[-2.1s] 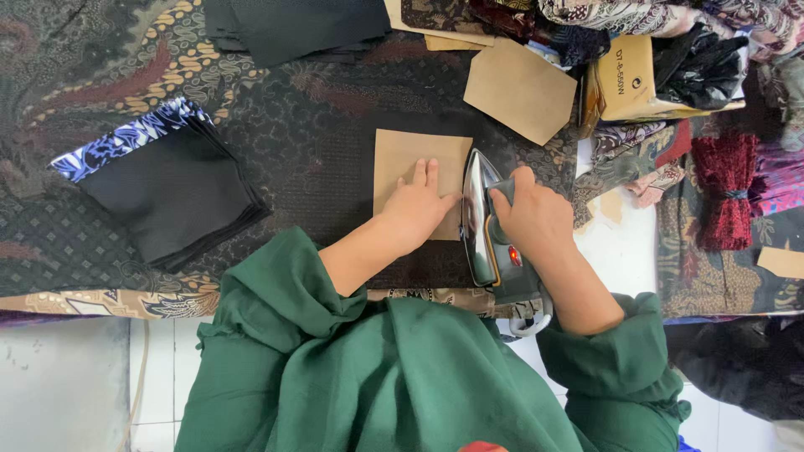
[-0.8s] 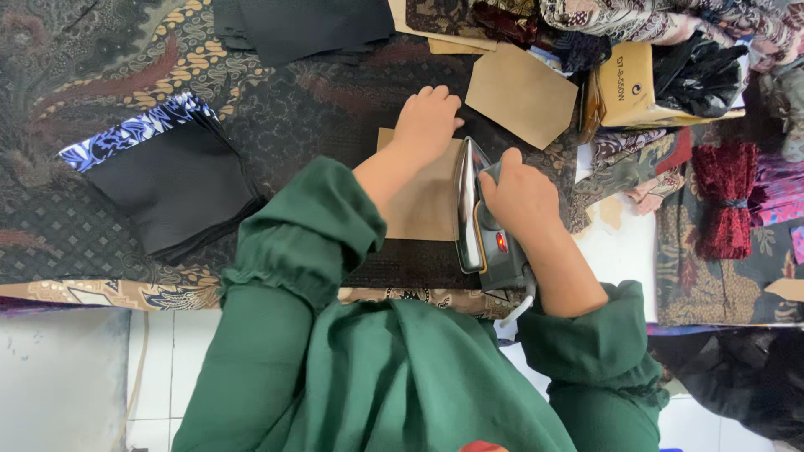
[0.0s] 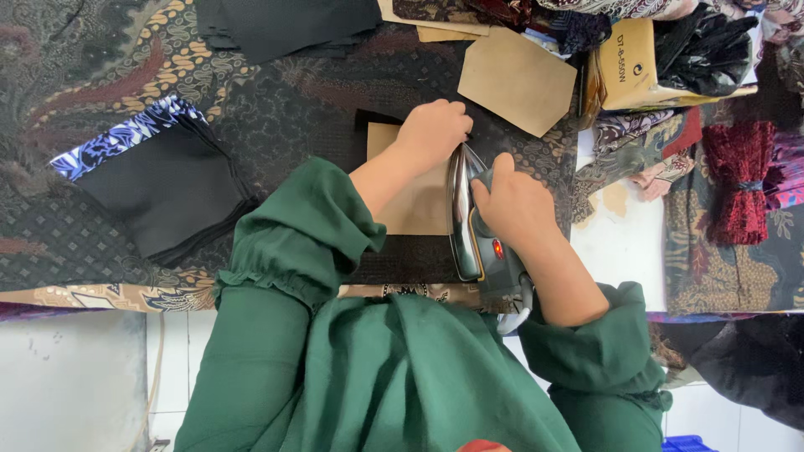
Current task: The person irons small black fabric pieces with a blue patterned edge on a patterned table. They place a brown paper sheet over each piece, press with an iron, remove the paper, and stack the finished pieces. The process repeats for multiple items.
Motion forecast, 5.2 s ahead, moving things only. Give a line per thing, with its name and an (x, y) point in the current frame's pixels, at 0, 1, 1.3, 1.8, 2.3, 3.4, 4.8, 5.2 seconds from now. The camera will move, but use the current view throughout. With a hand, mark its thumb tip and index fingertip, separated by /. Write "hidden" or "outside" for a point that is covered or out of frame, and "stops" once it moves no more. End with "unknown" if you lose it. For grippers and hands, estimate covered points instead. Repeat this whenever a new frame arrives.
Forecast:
grey electric iron: (485, 223) (492, 189) (484, 172) (477, 146) (456, 142) (449, 142) (402, 100) (413, 102)
left hand: (462, 137)/(460, 133) (405, 149)/(411, 135) (388, 150)/(391, 131) (373, 131)/(387, 119) (358, 143)/(361, 137) (364, 138)/(356, 141) (399, 184)/(390, 157) (373, 217)/(362, 207)
right hand: (474, 184)/(503, 177) (475, 154)/(499, 136) (465, 143)/(484, 124) (431, 112)/(461, 105) (407, 117)/(434, 110) (401, 132)/(426, 120) (348, 100)/(363, 83) (441, 183)/(443, 152)

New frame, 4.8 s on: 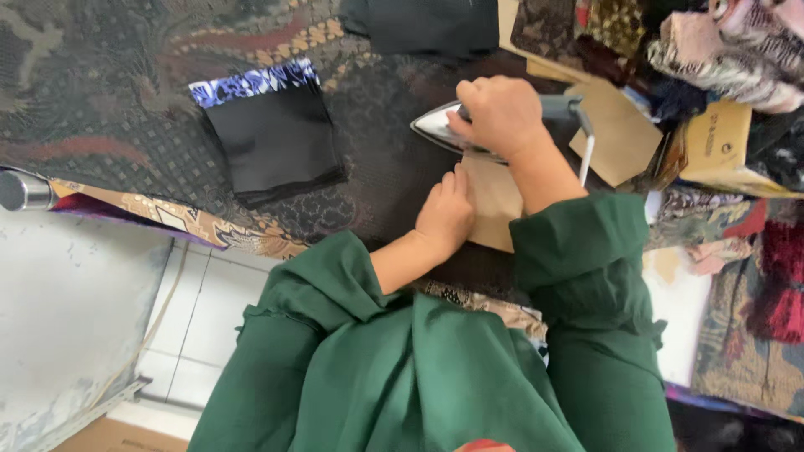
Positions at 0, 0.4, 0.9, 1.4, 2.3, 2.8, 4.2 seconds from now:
grey electric iron: (490, 126) (500, 130) (500, 130) (500, 130) (498, 135) (467, 128) (485, 169)
black fabric piece with blue edge: (484, 198) (480, 195) (484, 200) (487, 200) hidden hidden (501, 223)
left hand: (466, 201)/(464, 174) (434, 225)/(427, 213) (432, 230)/(435, 217) (439, 249)/(442, 219) (455, 258)/(491, 238) (456, 278)/(460, 231) (441, 252)/(453, 235)
right hand: (446, 113)/(466, 102) (515, 209)/(528, 180) (518, 271)/(518, 240) (512, 275)/(521, 241) (484, 172)/(517, 129) (419, 149)/(447, 118) (476, 215)/(477, 190)

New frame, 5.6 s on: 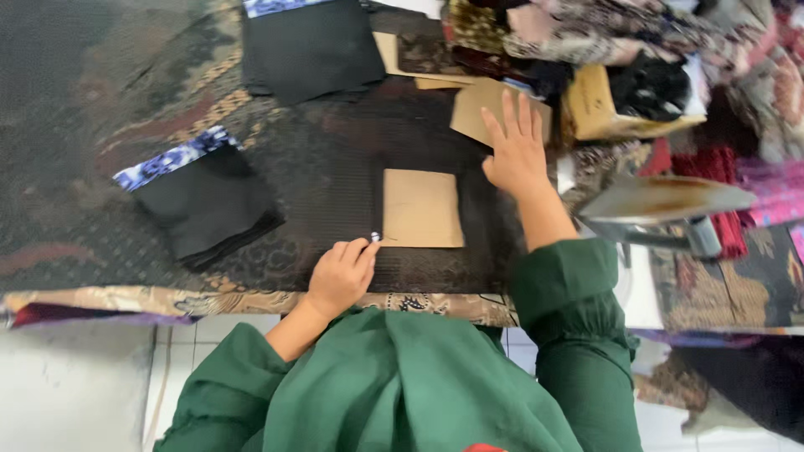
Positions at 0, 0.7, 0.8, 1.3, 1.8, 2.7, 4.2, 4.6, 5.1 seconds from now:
square brown paper sheet: (421, 208) (421, 208) (421, 208) (421, 208) (421, 208) (421, 208) (490, 128) stops
brown paper sheet with cut corners: (500, 113) (412, 159) (412, 163) (446, 156) (457, 239) (527, 164) stops
black fabric piece with blue edge: (418, 205) (409, 221) (409, 223) (416, 209) (416, 209) (416, 209) (419, 208) (396, 200) (212, 191)
left hand: (372, 261)/(376, 242) (375, 273)/(378, 250) (376, 273)/(377, 249) (377, 271)/(377, 249) (379, 276)/(377, 253) (388, 195)/(392, 165) (377, 254)/(376, 245) (337, 246)/(338, 233) (96, 207)/(43, 189)
right hand: (489, 155)/(487, 107) (409, 178)/(384, 160) (413, 182)/(385, 166) (455, 187)/(429, 170) (460, 275)/(445, 240) (420, 253)/(410, 229) (466, 252)/(457, 237) (448, 205)/(445, 200) (228, 144)/(211, 115)

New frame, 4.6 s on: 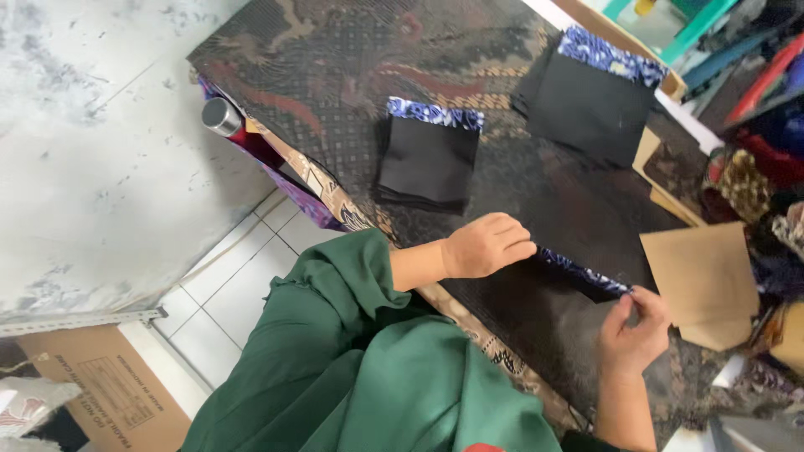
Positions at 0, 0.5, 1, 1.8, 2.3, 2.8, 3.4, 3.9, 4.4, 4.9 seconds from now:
black fabric piece with blue edge: (580, 257) (456, 150) (425, 147) (424, 154) (424, 154) (424, 154) (420, 142) stops
left hand: (517, 256)/(530, 248) (399, 110)/(386, 78) (383, 105)/(380, 77) (382, 161)/(373, 133) (393, 168)/(391, 145) (382, 179)/(378, 155) (387, 105)/(376, 97) (408, 133)/(388, 82) (463, 139)/(464, 91) (586, 173)/(585, 166)
right hand: (626, 295)/(629, 289) (510, 127)/(519, 101) (469, 123)/(472, 96) (454, 205)/(448, 182) (594, 297)/(621, 272) (614, 344)/(643, 325) (602, 348)/(629, 334) (599, 347)/(630, 335) stops

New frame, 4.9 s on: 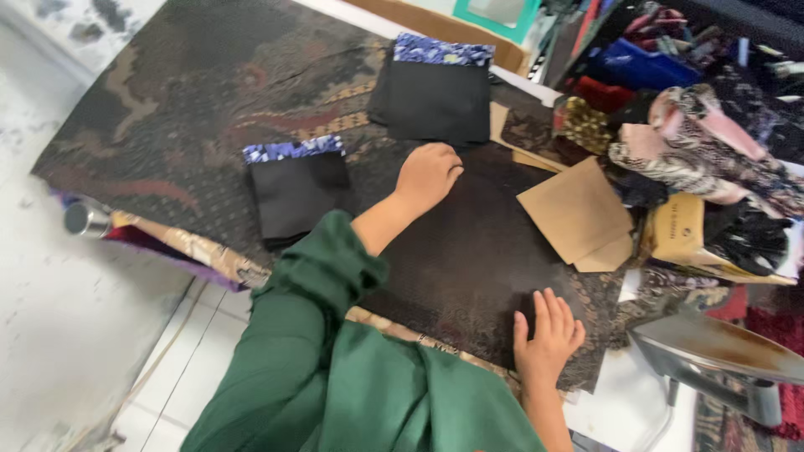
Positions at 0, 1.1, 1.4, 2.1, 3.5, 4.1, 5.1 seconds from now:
grey electric iron: (719, 359) (719, 359) (719, 359) (685, 316) (725, 382) stops
square brown paper sheet: (575, 211) (575, 211) (575, 211) (575, 211) (575, 211) (585, 206) (548, 250)
black fabric piece with blue edge: (440, 88) (419, 102) (431, 110) (481, 248) (565, 198) (483, 246) (481, 254)
left hand: (458, 169)/(455, 164) (424, 112)/(417, 114) (440, 97)/(425, 107) (468, 296)/(484, 261) (523, 190)/(519, 179) (460, 326)/(476, 286) (441, 296)/(450, 257)
right hand: (519, 314)/(539, 295) (561, 351)/(592, 341) outside (677, 325)/(707, 343) (761, 430)/outside (569, 243)/(571, 221) (560, 317)/(556, 295)

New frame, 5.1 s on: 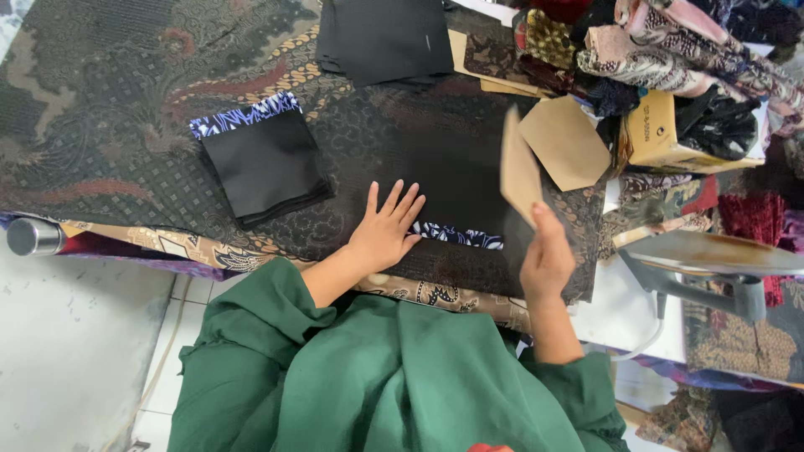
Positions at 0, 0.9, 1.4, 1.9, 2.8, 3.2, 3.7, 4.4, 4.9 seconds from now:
square brown paper sheet: (519, 167) (457, 193) (456, 192) (455, 195) (455, 194) (456, 195) (454, 193) stops
left hand: (420, 238)/(422, 196) (418, 234)/(423, 194) (415, 238)/(421, 197) (416, 238)/(424, 202) (416, 240)/(424, 206) (431, 227)/(427, 200) (449, 227)/(458, 191) (456, 230)/(472, 190) (459, 228)/(475, 187)
right hand: (540, 233)/(533, 212) (476, 240)/(478, 215) (470, 243)/(477, 216) (470, 243)/(476, 216) (473, 241)/(475, 218) (473, 243)/(476, 219) (498, 240)/(503, 216) (495, 150)/(502, 144) (496, 157)/(499, 155)

